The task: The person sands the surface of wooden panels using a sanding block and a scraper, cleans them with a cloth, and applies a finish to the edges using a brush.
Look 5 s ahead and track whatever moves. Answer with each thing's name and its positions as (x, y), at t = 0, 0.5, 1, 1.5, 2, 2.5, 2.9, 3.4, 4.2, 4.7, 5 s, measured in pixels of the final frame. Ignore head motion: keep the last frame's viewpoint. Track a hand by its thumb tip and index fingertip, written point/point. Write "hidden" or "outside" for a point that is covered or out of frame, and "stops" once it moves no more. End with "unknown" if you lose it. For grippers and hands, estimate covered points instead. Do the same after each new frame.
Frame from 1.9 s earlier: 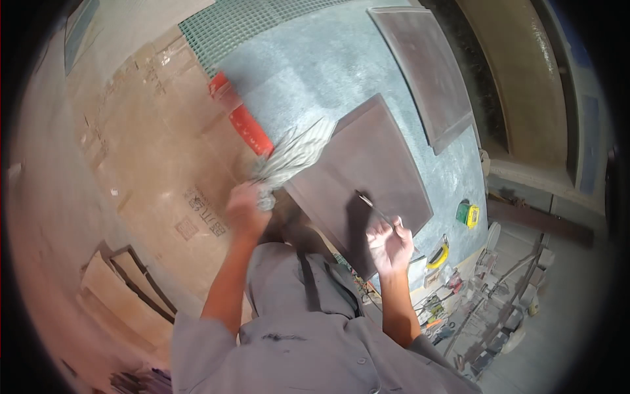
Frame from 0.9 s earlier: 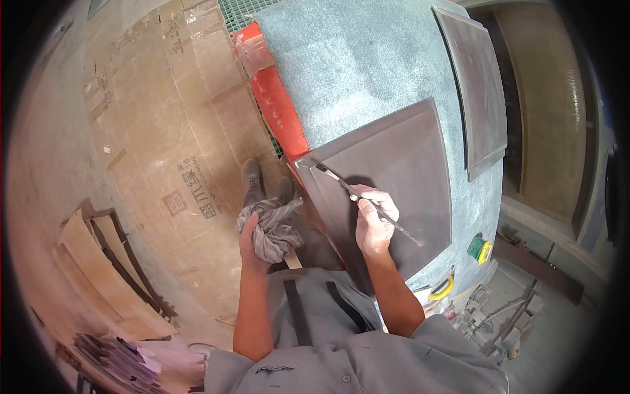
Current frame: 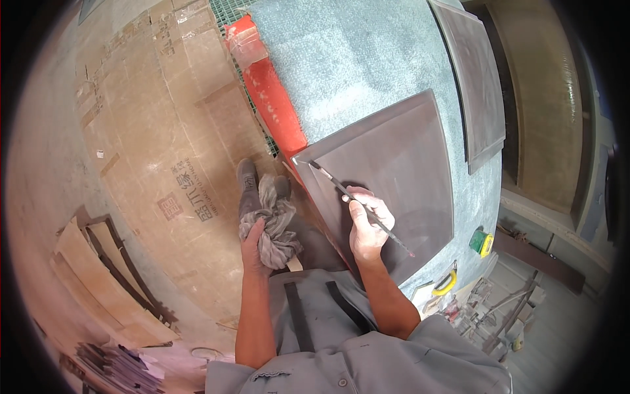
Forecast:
grey striped cloth rag: (273, 226) (275, 226) (274, 229) (275, 229) (275, 230) (275, 229) (277, 204) (308, 147) (268, 223) (281, 220) (283, 220)
thin long-handled paintbrush: (361, 208) (360, 208) (359, 209) (369, 170) (377, 152) (378, 154) (386, 148) (404, 151) (366, 130) (342, 94) (340, 94)
left hand: (260, 221)/(266, 211) (264, 217)/(266, 205) (250, 221)/(266, 207) (265, 225)/(268, 211) (266, 225)/(265, 211) (267, 225)/(268, 210) (286, 205)/(265, 191) (326, 166)/(327, 143) (259, 204)/(258, 200) (273, 207)/(272, 202) (272, 206)/(272, 202)
right hand: (350, 205)/(353, 196) (348, 205)/(351, 197) (346, 207)/(350, 199) (372, 178)/(371, 168) (367, 158)/(362, 154) (367, 161)/(362, 155) (398, 152)/(393, 149) (411, 152)/(410, 150) (368, 132)/(363, 127) (333, 115)/(327, 111) (332, 117)/(326, 114)

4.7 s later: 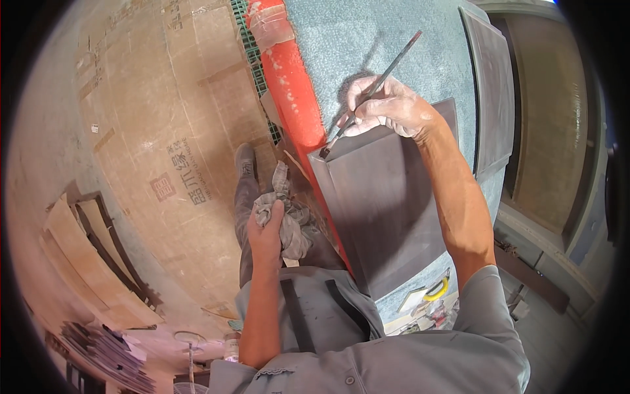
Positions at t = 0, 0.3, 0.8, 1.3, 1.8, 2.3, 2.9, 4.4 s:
grey striped cloth rag: (285, 217) (287, 217) (286, 215) (285, 214) (284, 176) (317, 138) (393, 111) (246, 130)
thin long-handled paintbrush: (371, 92) (369, 92) (367, 96) (370, 96) (398, 99) (439, 159) (423, 270) (333, 322)
left hand: (278, 203)/(277, 197) (277, 201)/(277, 196) (277, 199)/(277, 194) (275, 198)/(277, 193) (298, 172)/(278, 157) (330, 149)/(322, 135) (396, 126)/(406, 116) (296, 127)/(284, 117)
right hand: (358, 112)/(352, 108) (357, 115)/(350, 111) (356, 117)/(350, 112) (361, 118)/(352, 114) (390, 107)/(386, 101) (433, 157)/(435, 157) (421, 270)/(421, 270) (340, 318)/(337, 320)

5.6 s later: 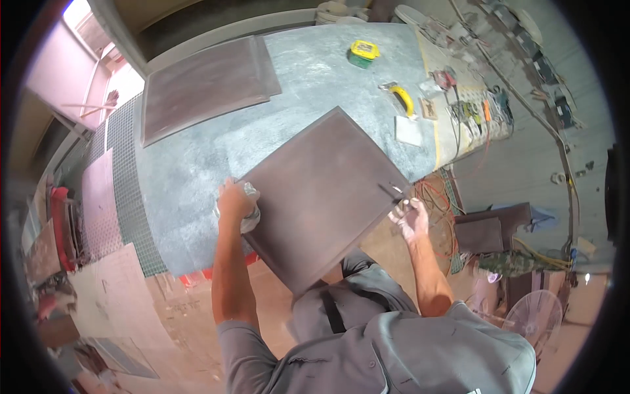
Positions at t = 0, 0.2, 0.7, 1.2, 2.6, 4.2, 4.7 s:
grey striped cloth rag: (241, 207) (250, 250) (367, 261) (317, 274) (190, 228) stops
thin long-handled paintbrush: (408, 203) (400, 169) (286, 130) (333, 151) (228, 143) stops
dark brown wooden panel: (320, 197) (320, 201) (279, 208) (286, 188) stops
left hand: (256, 195)/(247, 190) (260, 235)/(252, 235) (353, 246)/(356, 245) (288, 270)/(297, 259) (196, 218)/(183, 222) stops
right hand: (412, 200)/(411, 202) (406, 167)/(406, 167) (271, 140)/(275, 139) (322, 157)/(322, 154) (224, 158)/(221, 156) stops

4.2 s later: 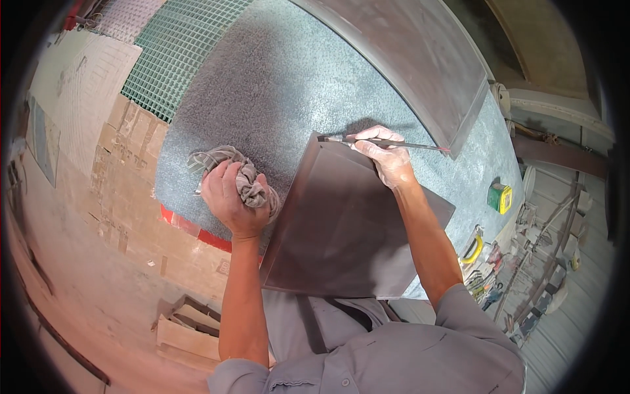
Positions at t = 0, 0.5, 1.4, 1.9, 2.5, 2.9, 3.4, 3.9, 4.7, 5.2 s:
grey striped cloth rag: (239, 179) (239, 180) (294, 171) (322, 155) (268, 242) (220, 299) (202, 201) (215, 195) stops
thin long-handled paintbrush: (382, 143) (381, 143) (390, 138) (416, 177) (401, 229) (349, 264) (342, 254) (345, 243) stops
left hand: (260, 175)/(239, 162) (260, 174)/(239, 162) (306, 155)/(297, 141) (353, 160)/(360, 151) (285, 235)/(275, 228) (220, 284)/(214, 281) (211, 179)/(200, 169) (223, 167)/(212, 162) (222, 167)/(212, 161) unknown
right hand: (358, 145)/(357, 139) (359, 145)/(357, 139) (376, 133)/(375, 131) (413, 175)/(414, 173) (388, 224)/(390, 224) (333, 260)/(333, 259) (325, 241)/(324, 242) (326, 232)/(325, 228) (322, 233)/(322, 229) (321, 234)/(321, 231)

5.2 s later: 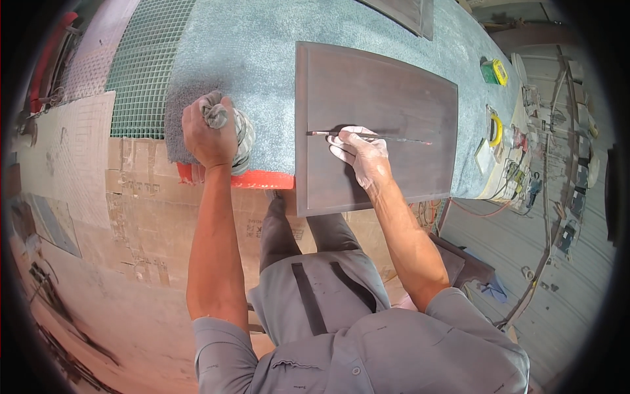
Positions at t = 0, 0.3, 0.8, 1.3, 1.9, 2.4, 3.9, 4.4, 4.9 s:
grey striped cloth rag: (227, 129) (227, 129) (226, 129) (226, 129) (226, 129) (226, 129) (303, 81) (266, 260) (255, 237)
thin long-handled paintbrush: (369, 136) (369, 141) (368, 155) (367, 170) (365, 187) (365, 193) (392, 197) (375, 213) (355, 238)
right hand: (343, 133)/(342, 131) (345, 138)/(342, 137) (343, 154)/(340, 152) (343, 171)/(341, 170) (339, 192)/(340, 189) (336, 203)/(336, 198) (381, 195)/(380, 193) (354, 212)/(356, 213) (332, 228)/(335, 228)

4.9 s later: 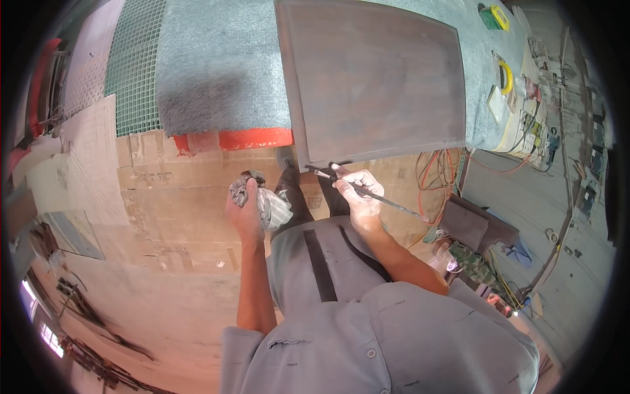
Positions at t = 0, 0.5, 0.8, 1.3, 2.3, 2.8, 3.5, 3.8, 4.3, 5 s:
grey striped cloth rag: (262, 202) (264, 203) (263, 204) (263, 204) (268, 201) (270, 201) (302, 152) (320, 141) (256, 188) (456, 89)
thin long-handled paintbrush: (366, 192) (365, 191) (365, 191) (367, 188) (367, 185) (365, 184) (421, 179) (428, 201) (448, 203) (514, 171)
left hand: (250, 182)/(251, 179) (252, 182)/(254, 180) (252, 182)/(253, 180) (251, 184)/(253, 182) (258, 181)/(258, 177) (259, 181)/(260, 177) (314, 150)/(316, 138) (344, 151)/(346, 144) (268, 156)/(263, 147) (461, 102)/(466, 81)
right hand: (340, 183)/(343, 182) (336, 180)/(340, 180) (335, 179)/(340, 179) (336, 178)/(340, 179) (335, 177)/(338, 178) (333, 176)/(336, 178) (405, 165)/(405, 167) (412, 181)/(412, 184) (434, 183)/(436, 185) (507, 155)/(508, 156)

